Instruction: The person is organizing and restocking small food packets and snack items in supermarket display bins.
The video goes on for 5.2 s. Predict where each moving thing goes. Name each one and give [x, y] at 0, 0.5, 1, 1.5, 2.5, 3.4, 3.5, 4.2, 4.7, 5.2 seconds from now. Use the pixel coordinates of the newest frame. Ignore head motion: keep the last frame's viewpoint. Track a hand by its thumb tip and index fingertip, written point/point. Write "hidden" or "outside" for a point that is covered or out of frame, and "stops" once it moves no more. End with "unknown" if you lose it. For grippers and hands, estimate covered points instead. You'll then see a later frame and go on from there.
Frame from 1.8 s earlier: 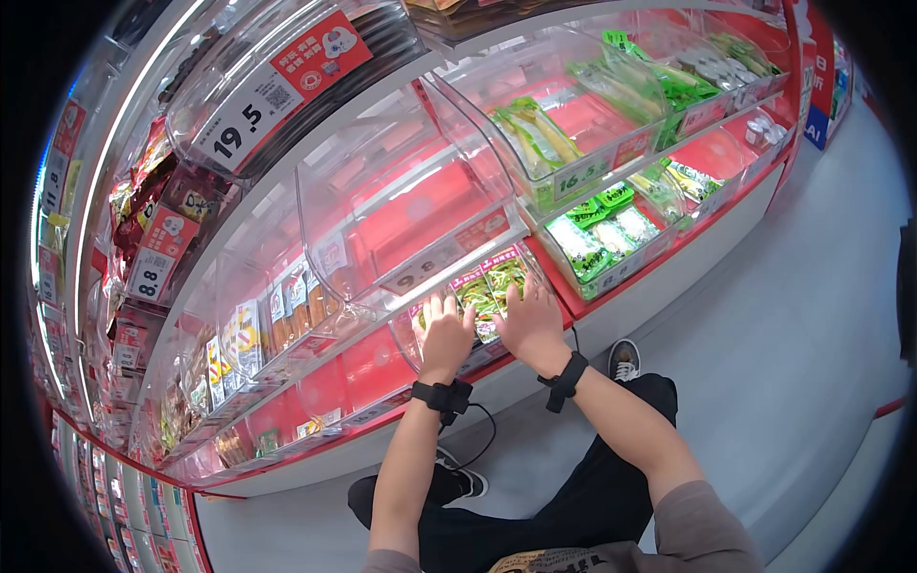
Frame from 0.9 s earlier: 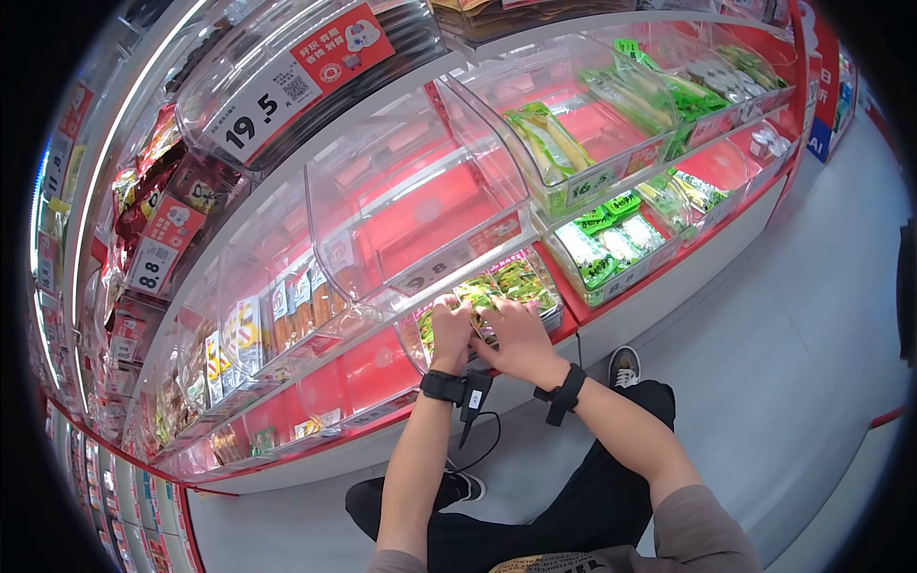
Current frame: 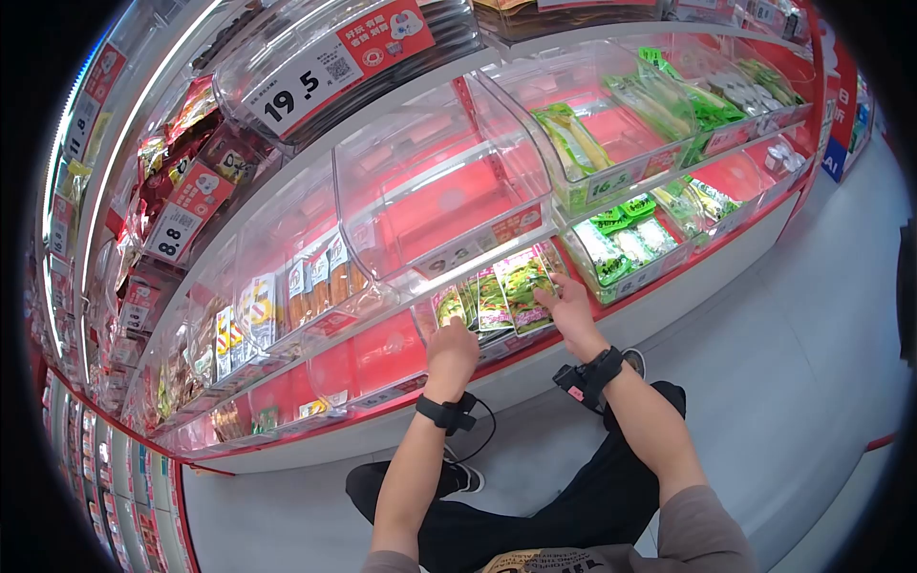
green and pink snack packets: [524, 291] [508, 306] [510, 298] [538, 285] [537, 287] [533, 287] [527, 290] [511, 371] [491, 328] [492, 289]
left hand: [465, 337]/[456, 318] [493, 344]/[485, 326] [505, 353]/[502, 343] [487, 275]/[468, 274] [504, 280]/[484, 258] [495, 286]/[471, 267] [486, 285]/[472, 276] [454, 329]/[478, 332] [468, 339]/[471, 328] [459, 277]/[464, 270]
right hand: [534, 292]/[543, 276] [516, 309]/[510, 306] [518, 319]/[526, 296] [548, 299]/[561, 275] [548, 301]/[560, 275] [545, 300]/[554, 275] [537, 302]/[547, 276] [535, 373]/[502, 347] [518, 307]/[513, 295] [548, 277]/[541, 269]

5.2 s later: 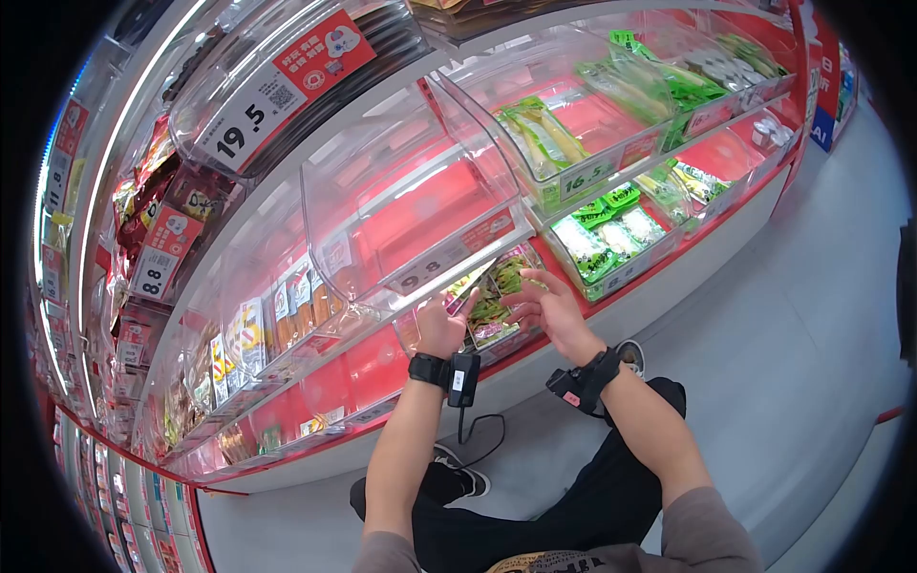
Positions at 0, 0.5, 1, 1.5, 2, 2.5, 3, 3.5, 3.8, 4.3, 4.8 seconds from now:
left hand: [439, 287]/[444, 279] [456, 270]/[445, 260] [451, 275]/[444, 264] [466, 268]/[455, 262] [472, 271]/[465, 273] [501, 291]/[486, 269] [365, 372]/[374, 369] [386, 378]/[388, 385] stops
right hand: [526, 282]/[520, 274] [520, 292]/[512, 282] [522, 292]/[512, 287] [521, 295]/[512, 296] [513, 301]/[506, 304] [507, 307]/[503, 312] [517, 306]/[517, 311] [513, 308]/[515, 311] [510, 334]/[514, 328] [693, 196]/[694, 207] [671, 380]/[672, 382]

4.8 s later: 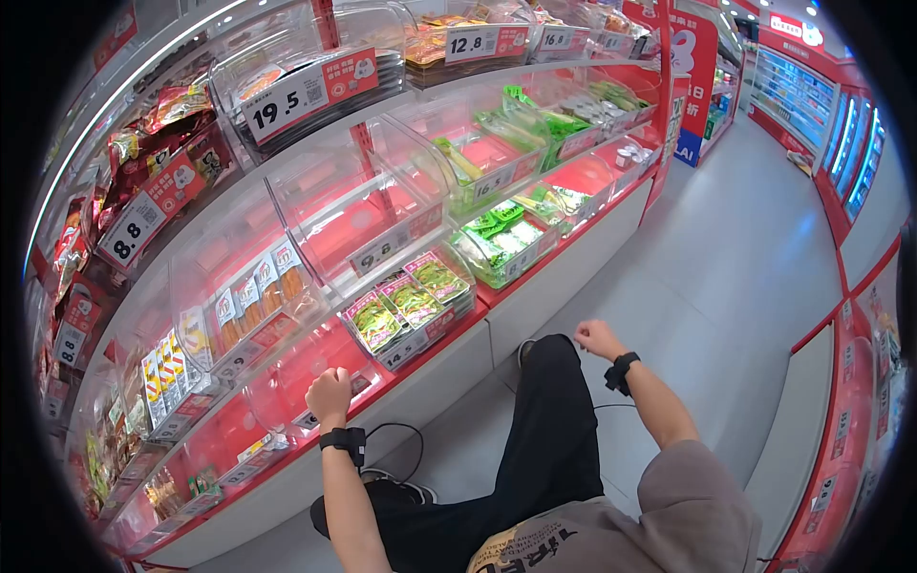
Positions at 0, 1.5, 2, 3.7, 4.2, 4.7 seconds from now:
left hand: [338, 370]/[337, 380] [359, 370]/[350, 390] [342, 375]/[336, 382] [608, 330]/[593, 326] unknown
right hand: [576, 336]/[577, 339] [601, 506]/[603, 513] [626, 515]/[626, 521] outside unknown

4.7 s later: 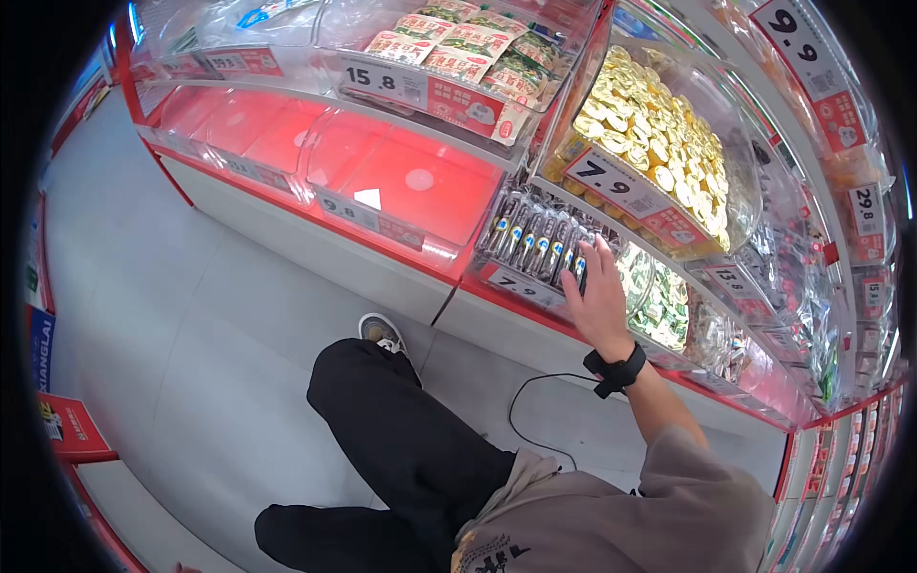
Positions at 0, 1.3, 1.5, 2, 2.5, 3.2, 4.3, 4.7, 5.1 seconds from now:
bunch of dark wrapped snack sticks: hidden hidden hidden hidden hidden hidden [588, 264] [474, 261] [417, 204]
left hand: [169, 558]/[181, 554] [232, 272]/[238, 257] [273, 222]/[285, 208] [411, 225]/[408, 209] [411, 231]/[401, 221] [415, 229]/[410, 221] [524, 285]/[522, 274] [485, 242]/[486, 247] [418, 178]/[430, 186]
right hand: [568, 275]/[583, 249] [576, 277]/[572, 266] [580, 277]/[579, 272] [587, 272]/[589, 272] [587, 271]/[603, 252] [581, 266]/[616, 251] [574, 278]/[573, 266] [468, 306]/[479, 243] [579, 264]/[597, 251]

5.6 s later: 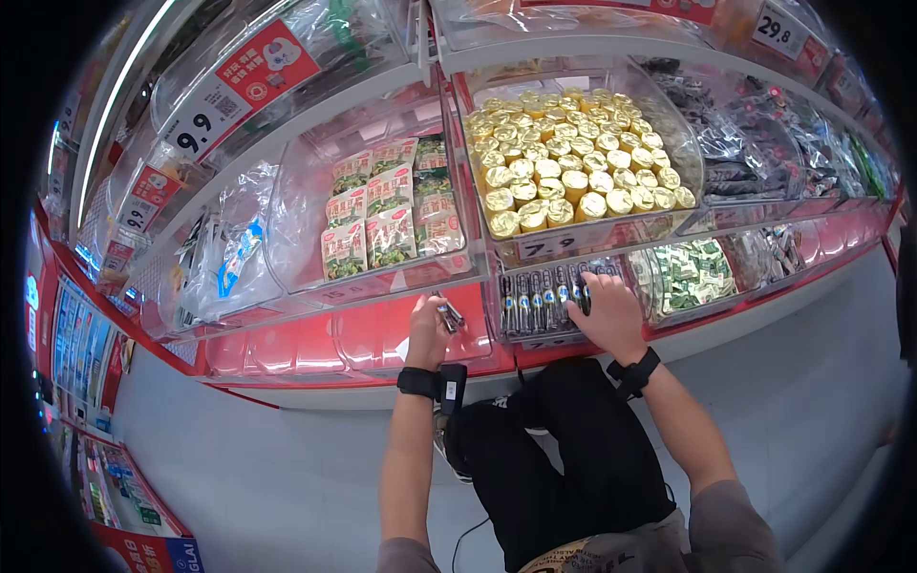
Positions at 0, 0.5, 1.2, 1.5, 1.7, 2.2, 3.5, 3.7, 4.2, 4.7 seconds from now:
bunch of dark wrapped snack sticks: [447, 314] [451, 298] [467, 299] [482, 319] stops
bunch of dark wrapped snack sticks: hidden hidden [565, 290] [571, 279] [575, 277] [564, 281] [445, 306] [465, 302] stops
left hand: [441, 299]/[440, 290] [486, 304]/[477, 316] [506, 312]/[495, 316] [572, 305]/[562, 304] [559, 293]/[550, 298] [548, 284]/[536, 294] [431, 327]/[423, 311] [453, 330]/[450, 310] [549, 343]/[546, 319] [564, 316]/[572, 279]
right hand: [572, 306]/[589, 275] [560, 298]/[594, 280] [567, 311]/[579, 274] [572, 302]/[580, 270] [574, 295]/[581, 273] [568, 300]/[567, 281] [564, 312]/[585, 302] [567, 312]/[586, 301] [576, 309]/[584, 293] [577, 308]/[573, 285]

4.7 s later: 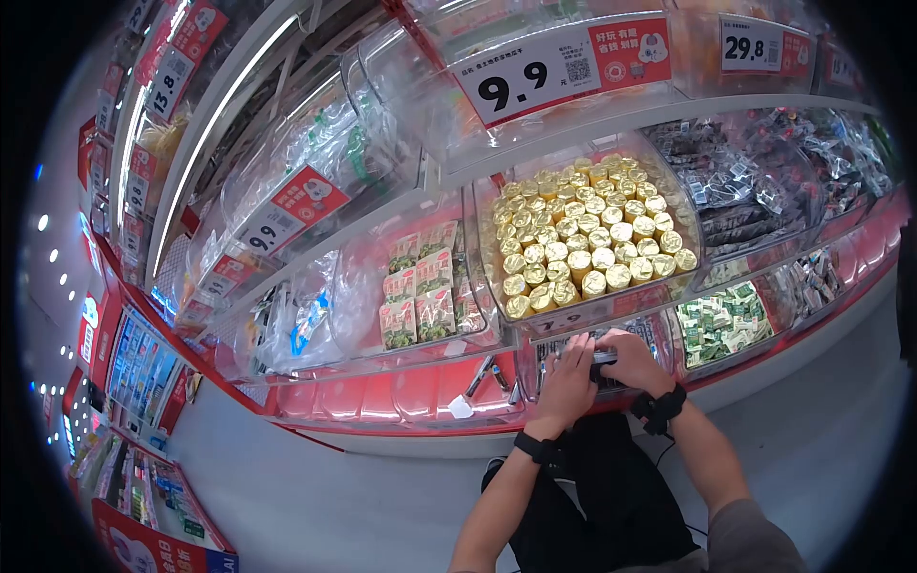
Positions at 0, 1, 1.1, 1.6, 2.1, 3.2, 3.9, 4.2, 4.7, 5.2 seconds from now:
bunch of dark wrapped snack sticks: [602, 358] [492, 373] [492, 371] [497, 375] [503, 389] stops
bunch of dark wrapped snack sticks: hidden hidden hidden hidden [600, 348] [558, 381] [480, 377] [487, 384] [477, 384] [477, 384]
left hand: [588, 377]/[594, 343] [483, 390]/[475, 379] [480, 387]/[474, 377] [513, 383]/[496, 369] [494, 370]/[492, 375] [539, 403]/[534, 387] [473, 399]/[465, 392] [489, 398]/[485, 381] [579, 367]/[576, 342] [584, 363]/[560, 335]
right hand: [602, 370]/[599, 348] [597, 363]/[619, 332] [598, 363]/[620, 334] [602, 356]/[623, 335] [598, 368]/[608, 342] [594, 369]/[609, 332] [608, 355]/[623, 326] [598, 360]/[616, 332] [594, 379]/[604, 336] [601, 375]/[614, 343]

